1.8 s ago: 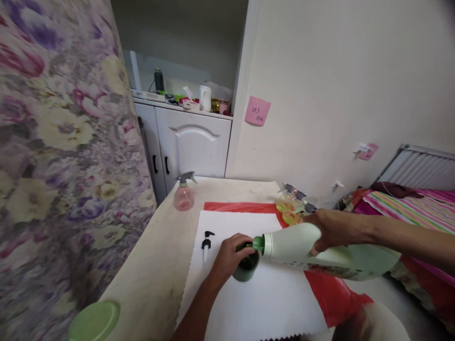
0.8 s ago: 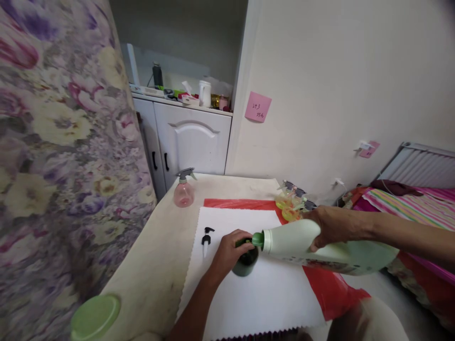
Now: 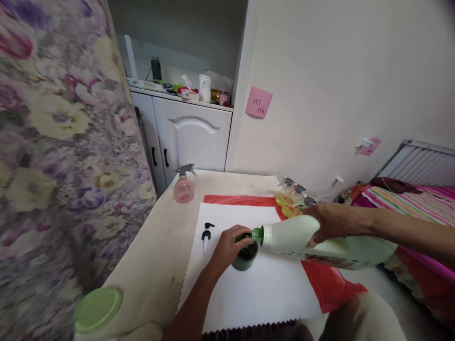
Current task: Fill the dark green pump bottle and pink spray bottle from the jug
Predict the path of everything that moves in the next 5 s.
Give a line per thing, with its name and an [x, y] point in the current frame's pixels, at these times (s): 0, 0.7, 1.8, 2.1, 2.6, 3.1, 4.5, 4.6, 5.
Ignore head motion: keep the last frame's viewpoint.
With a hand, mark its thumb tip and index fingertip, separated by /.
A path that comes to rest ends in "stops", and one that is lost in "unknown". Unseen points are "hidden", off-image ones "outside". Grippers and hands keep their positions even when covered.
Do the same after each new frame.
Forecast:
pale green detergent jug: [321, 246] [321, 245] [321, 244] [322, 245] [322, 244] [322, 244] [322, 257] [322, 257] [314, 244]

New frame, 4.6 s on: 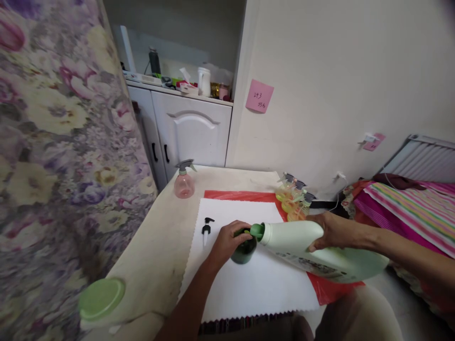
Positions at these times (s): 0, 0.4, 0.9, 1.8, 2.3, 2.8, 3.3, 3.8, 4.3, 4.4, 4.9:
pale green detergent jug: [320, 252] [312, 239] [256, 198] [248, 196] stops
dark green bottle: [244, 246] [245, 246] [244, 242] [244, 242] [243, 247] [243, 245] [239, 254] [239, 254] [240, 254] stops
black pump head: [206, 227] [206, 227] [206, 227] [206, 227] [206, 227] [204, 226] [204, 210] [232, 214] [234, 226] [236, 227] [241, 235]
left hand: [251, 236]/[255, 230] [247, 240]/[253, 227] [245, 242]/[249, 230] [244, 236]/[244, 224] [205, 233]/[202, 234] [206, 229]/[201, 234] [209, 218]/[209, 214] [240, 222]/[234, 214] [242, 234]/[237, 227] [243, 235]/[238, 228] [244, 242]/[241, 234]
right hand: [311, 251]/[308, 236] [313, 228]/[309, 218] [266, 200]/[269, 198] [267, 236]/[275, 217] [239, 262]/[252, 230] [238, 260]/[250, 230] [236, 273]/[245, 235] stops

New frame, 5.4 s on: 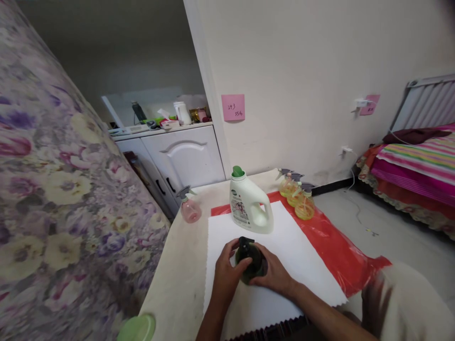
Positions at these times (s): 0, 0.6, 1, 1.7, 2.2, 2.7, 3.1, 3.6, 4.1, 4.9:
dark green bottle: [253, 264] [253, 263] [253, 265] [251, 262] [259, 282] [258, 279] [258, 279] [257, 280] [257, 280] [259, 284]
black pump head: [245, 246] [243, 243] [244, 244] [238, 235] [240, 241] [240, 241] stops
left hand: [247, 258]/[241, 242] [248, 251]/[243, 249] [248, 254]/[244, 238] [241, 244]/[243, 232] [241, 250]/[245, 236] [247, 249]/[244, 239] [248, 250]/[244, 244] [244, 249]/[243, 245] [246, 251]/[243, 244] [247, 255]/[249, 247]
right hand: [251, 284]/[252, 244] [252, 286]/[252, 244] [252, 286]/[252, 243] [255, 281]/[251, 239] [271, 268]/[260, 267] [269, 277]/[254, 256] [269, 280]/[253, 256] [269, 279]/[253, 258] [268, 281]/[253, 257] [270, 280]/[254, 263]

